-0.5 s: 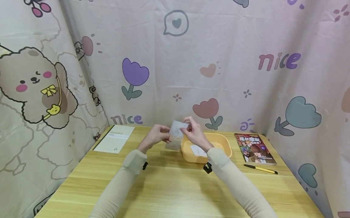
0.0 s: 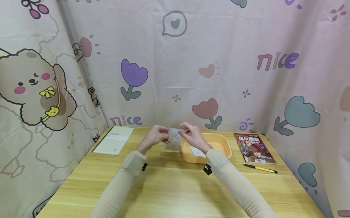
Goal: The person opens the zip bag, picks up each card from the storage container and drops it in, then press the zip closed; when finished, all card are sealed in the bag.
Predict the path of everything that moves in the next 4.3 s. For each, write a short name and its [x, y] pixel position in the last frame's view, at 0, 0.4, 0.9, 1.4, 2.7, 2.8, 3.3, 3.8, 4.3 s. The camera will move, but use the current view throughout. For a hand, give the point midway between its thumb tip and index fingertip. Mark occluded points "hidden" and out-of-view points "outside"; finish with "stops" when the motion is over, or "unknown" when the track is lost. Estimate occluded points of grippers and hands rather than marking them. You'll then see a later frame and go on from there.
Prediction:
right hand: [175, 132] [175, 135] [178, 134] [186, 137] [205, 147] [204, 149] [204, 150] [203, 147] [201, 143]

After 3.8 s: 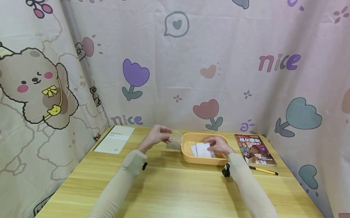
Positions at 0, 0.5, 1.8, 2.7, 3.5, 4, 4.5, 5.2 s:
white paper card: [203, 150] [203, 148] [194, 136] [192, 128] [183, 125] [180, 129] [178, 133] [175, 140]
right hand: [203, 148] [202, 144] [195, 131] [196, 124] [189, 122] [183, 124] [179, 128] [177, 135]

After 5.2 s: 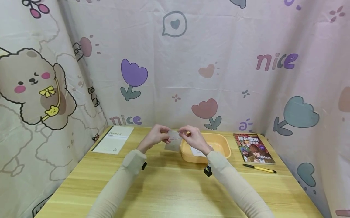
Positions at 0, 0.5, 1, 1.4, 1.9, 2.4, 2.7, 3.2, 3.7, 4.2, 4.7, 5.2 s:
white paper card: hidden hidden hidden [200, 150] [200, 150] [200, 150] [199, 150] [200, 148] [199, 144] [197, 136] [196, 132] [194, 128]
right hand: [176, 134] [177, 135] [185, 136] [193, 138] [198, 147] [196, 149] [196, 149] [198, 145] [199, 139] [199, 132] [198, 127] [197, 125]

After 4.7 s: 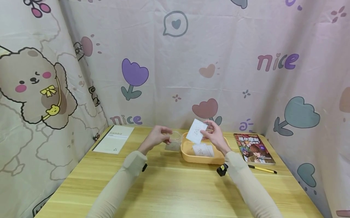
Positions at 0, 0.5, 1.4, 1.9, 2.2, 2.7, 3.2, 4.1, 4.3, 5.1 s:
white paper card: [197, 131] [195, 128] [183, 127] [179, 131] [178, 134] [174, 140] hidden hidden hidden hidden
right hand: [199, 127] [198, 125] [186, 125] [182, 128] [180, 130] [177, 134] [177, 136] [189, 137] [191, 139] [200, 148]

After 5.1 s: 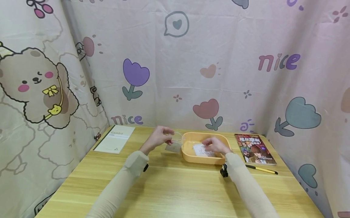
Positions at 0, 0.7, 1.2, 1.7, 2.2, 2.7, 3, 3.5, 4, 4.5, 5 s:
white paper card: [202, 150] [202, 150] [201, 150] [201, 148] [201, 146] [199, 141] [197, 137] [196, 132] [194, 127] [188, 124] [182, 128]
right hand: [201, 148] [200, 150] [200, 149] [200, 145] [200, 141] [199, 136] [198, 132] [199, 128] [198, 124] [193, 122] [186, 125]

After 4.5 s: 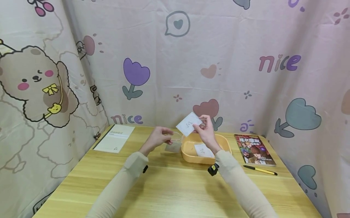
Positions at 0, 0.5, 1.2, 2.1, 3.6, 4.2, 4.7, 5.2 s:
white paper card: [189, 124] [183, 128] [178, 134] [174, 143] hidden hidden hidden hidden
right hand: [193, 122] [186, 125] [180, 131] [178, 137] [197, 140] [201, 146] [201, 150] [201, 150]

